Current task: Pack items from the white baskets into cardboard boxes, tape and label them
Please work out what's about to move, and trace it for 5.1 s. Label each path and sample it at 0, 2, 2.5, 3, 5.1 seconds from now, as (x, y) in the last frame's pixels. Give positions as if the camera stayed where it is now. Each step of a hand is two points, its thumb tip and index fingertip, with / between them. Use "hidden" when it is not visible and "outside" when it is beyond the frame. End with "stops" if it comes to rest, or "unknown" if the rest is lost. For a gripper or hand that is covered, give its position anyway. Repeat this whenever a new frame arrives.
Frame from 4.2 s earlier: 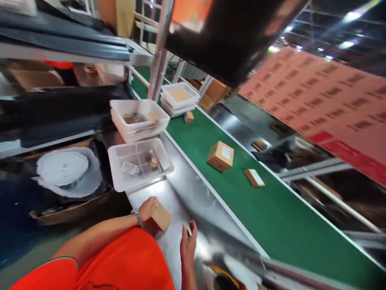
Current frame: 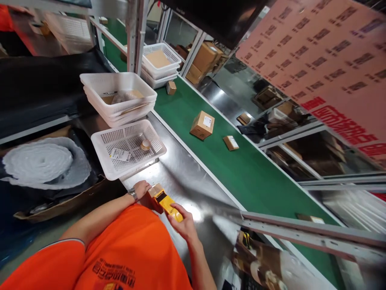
small brown cardboard box: (152, 198) (162, 201) (163, 200) hidden (163, 194)
yellow tape dispenser: (165, 203) (189, 205) stops
small jar with orange label: (145, 145) (145, 145) (145, 145) (145, 145) (167, 181)
left hand: (150, 185)/(149, 189) (145, 191)/(138, 197) (97, 220)/(95, 221) (91, 214)/(94, 212) (164, 182)/(164, 171)
right hand: (168, 215)/(169, 206) (165, 207)/(171, 193) (165, 207)/(173, 193) unknown

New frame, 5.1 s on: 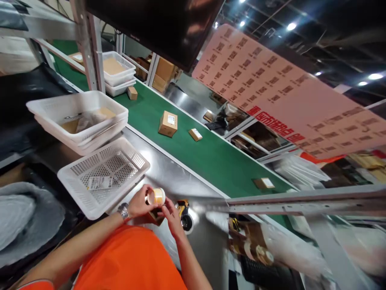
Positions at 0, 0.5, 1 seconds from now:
small brown cardboard box: (156, 214) (154, 207) (153, 217)
small jar with orange label: (157, 197) (156, 205) (152, 211)
left hand: (155, 202)/(152, 188) (151, 215)/(148, 196) (149, 209)/(151, 199)
right hand: (161, 205)/(161, 197) (155, 214)/(159, 202) (160, 213)/(159, 208)

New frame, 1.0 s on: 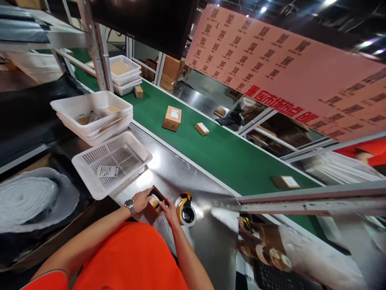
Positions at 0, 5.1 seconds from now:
small brown cardboard box: (153, 205) (161, 221)
yellow tape dispenser: (186, 210) (177, 224)
left hand: (149, 197)/(153, 189) (165, 227)/(169, 211)
right hand: (159, 202)/(160, 198) (187, 237)/(177, 223)

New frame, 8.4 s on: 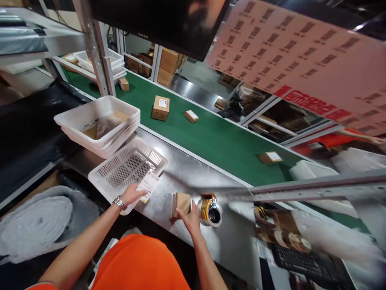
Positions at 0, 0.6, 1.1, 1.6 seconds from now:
white shipping label: hidden (203, 257) (208, 286) (212, 288)
right hand: (177, 208)/(187, 199) (209, 276)/(200, 267) outside outside

